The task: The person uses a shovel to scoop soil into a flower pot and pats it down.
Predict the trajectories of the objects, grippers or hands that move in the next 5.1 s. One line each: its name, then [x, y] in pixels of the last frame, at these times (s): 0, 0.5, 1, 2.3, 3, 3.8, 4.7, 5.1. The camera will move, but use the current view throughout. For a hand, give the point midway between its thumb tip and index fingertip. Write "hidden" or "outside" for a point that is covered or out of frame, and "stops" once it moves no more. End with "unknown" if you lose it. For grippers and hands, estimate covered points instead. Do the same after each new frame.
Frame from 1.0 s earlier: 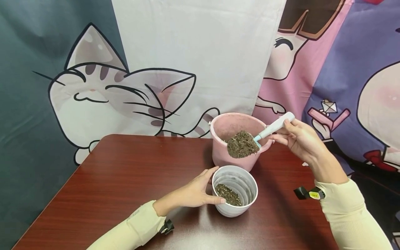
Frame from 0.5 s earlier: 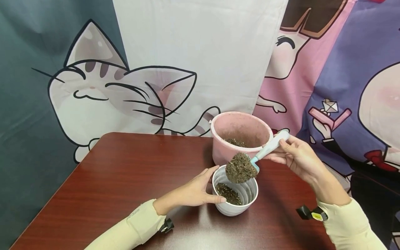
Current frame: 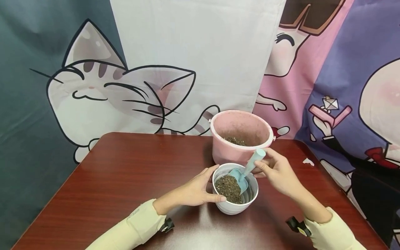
light blue plastic garden shovel: [246, 172] [246, 177] [247, 176] [259, 117] [238, 125] [236, 128] stops
left hand: [222, 182] [222, 182] [222, 182] [216, 140] [217, 126] stops
right hand: [253, 159] [246, 164] [248, 160] [270, 89] [239, 110] [235, 118] stops

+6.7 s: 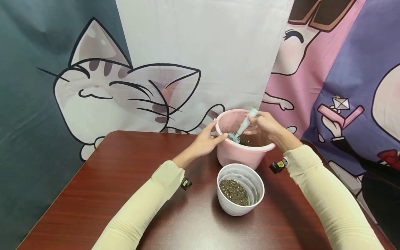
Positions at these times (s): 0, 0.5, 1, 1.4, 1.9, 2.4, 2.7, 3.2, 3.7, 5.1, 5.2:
light blue plastic garden shovel: [241, 130] [243, 128] [246, 126] [250, 123] [254, 120] [263, 121] [267, 129] [269, 155] [261, 169] [266, 150] [268, 146]
left hand: [224, 126] [223, 126] [223, 127] [218, 129] [220, 158] [226, 177] [224, 181] [224, 182] [224, 182] [221, 136] [220, 132]
right hand: [246, 118] [253, 115] [257, 113] [262, 108] [271, 106] [283, 106] [289, 114] [290, 139] [272, 155] [275, 126] [278, 119]

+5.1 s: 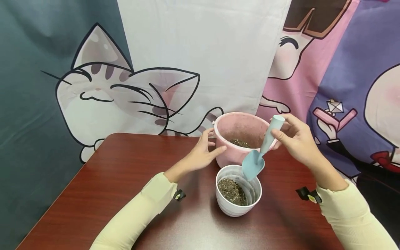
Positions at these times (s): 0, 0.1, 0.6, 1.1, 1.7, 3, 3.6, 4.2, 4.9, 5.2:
light blue plastic garden shovel: [263, 150] [265, 146] [265, 120] [246, 127] [243, 130] [241, 133] stops
left hand: [220, 137] [219, 133] [219, 129] stops
right hand: [271, 127] [274, 120] [279, 97] [250, 113] [244, 117] [245, 120] [242, 122] [242, 122] [246, 122] [248, 121]

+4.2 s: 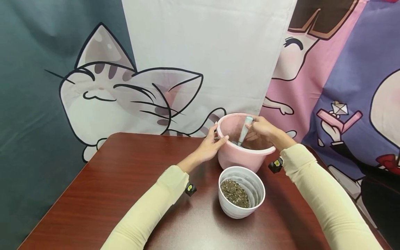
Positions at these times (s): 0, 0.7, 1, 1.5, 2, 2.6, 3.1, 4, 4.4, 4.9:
light blue plastic garden shovel: [241, 137] [242, 136] [242, 136] [245, 133] [248, 131] [248, 132] [251, 129] [265, 125] [267, 131] [265, 150]
left hand: [223, 130] [222, 130] [222, 130] [222, 130] [222, 130] [222, 130] [220, 134] [226, 184] stops
right hand: [245, 123] [249, 123] [251, 122] [255, 120] [260, 119] [260, 120] [266, 116] [284, 111] [288, 117] [285, 133]

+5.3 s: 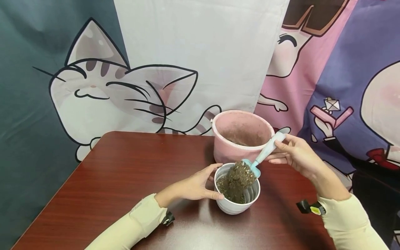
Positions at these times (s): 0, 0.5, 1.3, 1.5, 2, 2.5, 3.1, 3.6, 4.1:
light blue plastic garden shovel: [257, 161] [249, 171] [247, 168] [239, 171] [245, 168] [244, 169] [259, 131] [253, 114] [240, 126]
right hand: [272, 143] [252, 158] [257, 149] [247, 152] [250, 151] [247, 149] [270, 105] [265, 94] [242, 113]

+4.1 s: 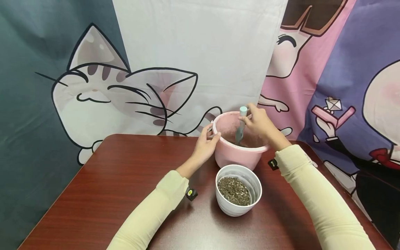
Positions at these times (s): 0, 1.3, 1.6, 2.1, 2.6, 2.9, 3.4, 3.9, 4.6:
light blue plastic garden shovel: [241, 127] [236, 133] [236, 134] [237, 134] [235, 134] [236, 134] stops
right hand: [242, 114] [234, 120] [234, 121] [235, 120] [234, 121] [235, 121] [237, 123] [238, 121] [246, 117]

